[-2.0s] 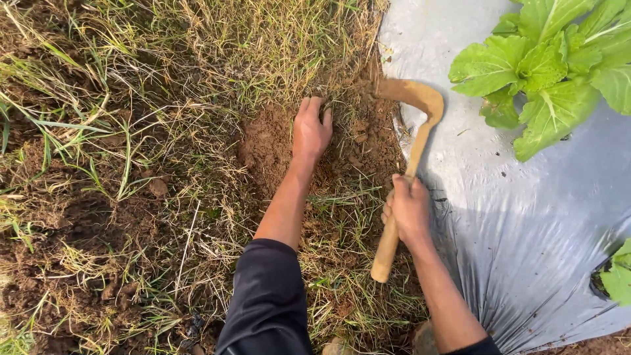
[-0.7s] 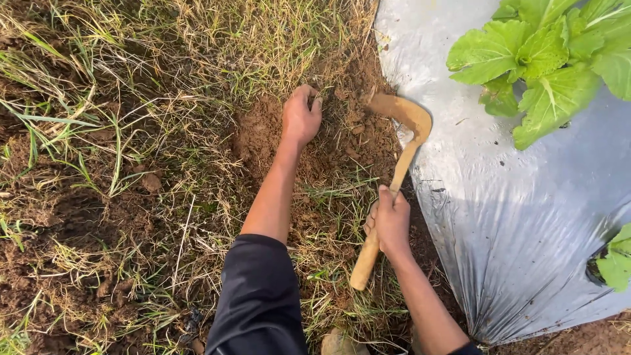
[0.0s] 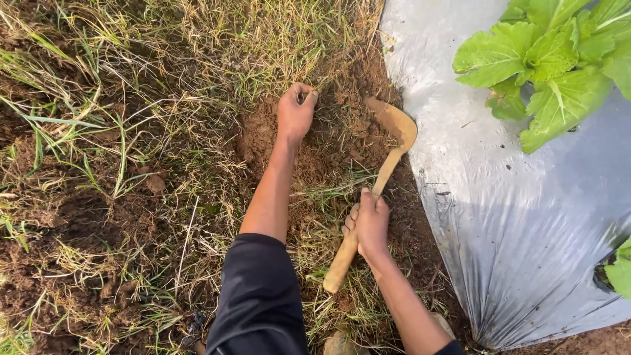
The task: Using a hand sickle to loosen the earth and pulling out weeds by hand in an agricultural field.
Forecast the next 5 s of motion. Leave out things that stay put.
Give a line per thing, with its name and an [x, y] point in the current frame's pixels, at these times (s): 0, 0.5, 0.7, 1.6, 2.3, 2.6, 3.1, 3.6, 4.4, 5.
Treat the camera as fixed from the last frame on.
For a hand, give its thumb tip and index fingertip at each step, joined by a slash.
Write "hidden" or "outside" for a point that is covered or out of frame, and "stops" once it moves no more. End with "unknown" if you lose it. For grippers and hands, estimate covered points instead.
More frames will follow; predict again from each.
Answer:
hand sickle with wooden handle: [387, 169] [379, 171] [404, 178] [403, 169] [379, 173] [375, 193] [419, 168] [403, 190] [429, 164] [400, 147]
left hand: [312, 96]/[315, 96] [314, 94]/[317, 94] [313, 97]/[314, 96] [314, 106]/[314, 102] [305, 106]/[307, 101] [301, 118]/[302, 115] [333, 181]/[336, 180] [327, 175]/[321, 174] [364, 193]/[365, 185] [314, 153]/[309, 137]
right hand: [367, 191]/[357, 203] [359, 192]/[354, 202] [384, 203]/[373, 217] [389, 191]/[374, 204] [373, 192]/[367, 211] [371, 216]/[368, 236] [407, 188]/[396, 201] [392, 213]/[380, 227] [411, 185]/[397, 202] [389, 166]/[380, 181]

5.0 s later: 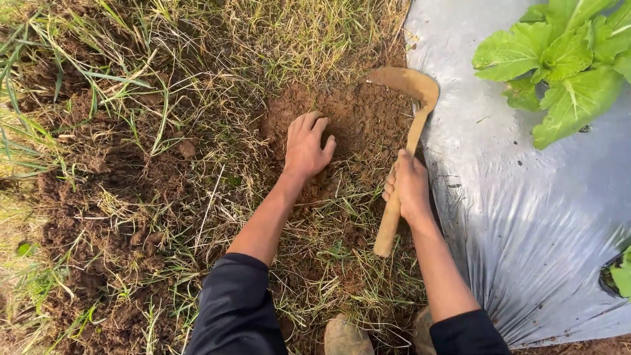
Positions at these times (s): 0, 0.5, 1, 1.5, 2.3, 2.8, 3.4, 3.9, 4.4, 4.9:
hand sickle with wooden handle: [414, 135] [400, 137] [392, 127] [379, 121] [370, 121] [371, 115] [362, 125] [351, 117] [362, 149] [398, 140]
left hand: [331, 139]/[327, 123] [335, 86]/[329, 58] [309, 90]/[307, 95] [310, 92]/[309, 96] [309, 94]/[308, 98] [308, 94]/[307, 98] [310, 95]/[309, 100] [309, 94]/[308, 101] [306, 99]/[305, 105] [307, 133]/[303, 121]
right hand: [402, 153]/[392, 167] [386, 157]/[382, 156] [384, 143]/[375, 155] [370, 136]/[363, 151] [361, 139]/[354, 148] [363, 131]/[358, 139] [354, 139]/[349, 154] [345, 130]/[339, 146] [359, 163]/[354, 180] [390, 154]/[382, 178]

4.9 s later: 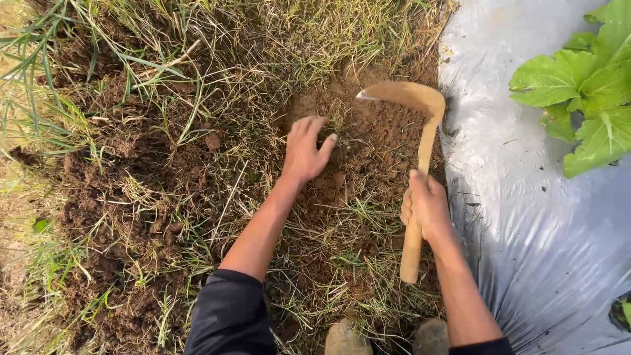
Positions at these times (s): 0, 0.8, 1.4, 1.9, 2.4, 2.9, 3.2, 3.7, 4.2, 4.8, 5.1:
hand sickle with wooden handle: [425, 154] [400, 150] [391, 153] [399, 127] [433, 167] [410, 220] [424, 219] [426, 219] [449, 195] [413, 201] [428, 171]
bunch of uprooted grass and weeds: [357, 247] [357, 247] [357, 247] [357, 247] [357, 247] [357, 247] [357, 247] [370, 251] [350, 177] [342, 190] [348, 184]
left hand: [331, 136]/[327, 123] [329, 136]/[324, 134] [320, 138]/[316, 139] [319, 146]/[313, 144] [343, 167]/[337, 143] [367, 215]/[354, 196] [399, 350]/[418, 307] [380, 318]/[413, 310] [367, 259]/[383, 236] [346, 265]/[321, 232] [336, 239]/[310, 212]
right hand: [415, 167]/[405, 190] [392, 162]/[387, 179] [385, 164]/[382, 183] [390, 141]/[380, 156] [426, 187]/[416, 198] [413, 237]/[409, 242] [433, 243]/[433, 239] [436, 240]/[436, 236] [444, 219]/[441, 224] [407, 225]/[404, 232] [423, 195]/[418, 203]

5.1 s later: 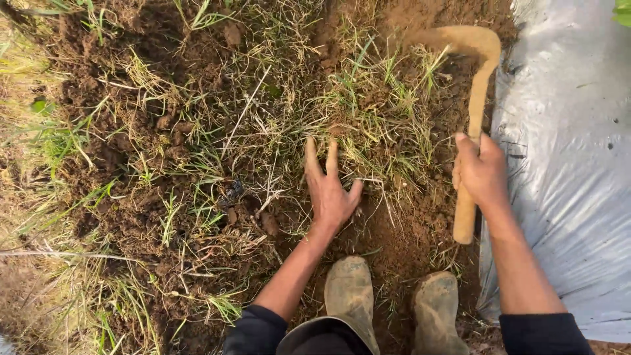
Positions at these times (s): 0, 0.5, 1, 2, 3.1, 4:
hand sickle with wooden handle: [476, 108] [433, 152] [414, 178] [275, 78] [473, 140] [528, 107]
bunch of uprooted grass and weeds: [380, 113] [375, 119] [391, 90] [102, 41] [144, 47] [144, 47]
clump of loose soil and grass scraps: hidden hidden hidden [395, 162] [395, 162] [383, 78]
left hand: [355, 175]/[333, 138] [392, 153]/[333, 126] [433, 123]/[397, 76] [141, 63]/[1, 33] [370, 112]/[354, 83] [395, 131]/[416, 89]
right hand: [464, 136]/[455, 146] [416, 181]/[413, 189] [402, 204]/[401, 212] [280, 134]/[282, 144] [473, 166]/[461, 184] [501, 132]/[486, 148]

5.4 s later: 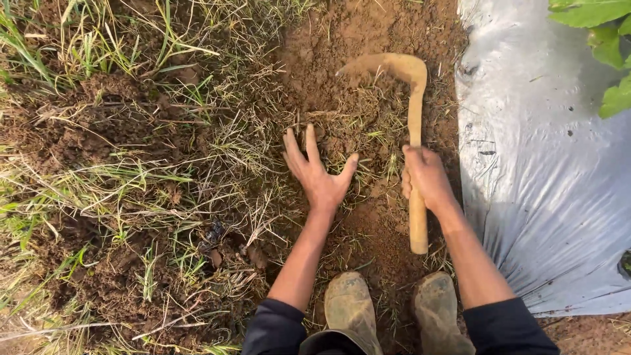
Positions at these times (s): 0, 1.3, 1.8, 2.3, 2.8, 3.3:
hand sickle with wooden handle: [415, 126] [165, 196] [297, 124] [491, 139] [408, 187] [522, 153]
clump of loose soil and grass scraps: [360, 123] [8, 201] [77, 180] [123, 165] hidden hidden
left hand: [361, 154]/[310, 125] [27, 254]/outside [33, 204]/outside [345, 154]/[319, 122] [352, 189]/[323, 157] [350, 146]/[410, 139]
right hand: [406, 151]/[400, 165] [181, 240]/[197, 243] [299, 169]/[314, 189] [476, 156]/[461, 180] [396, 204]/[387, 223] [490, 179]/[474, 201]

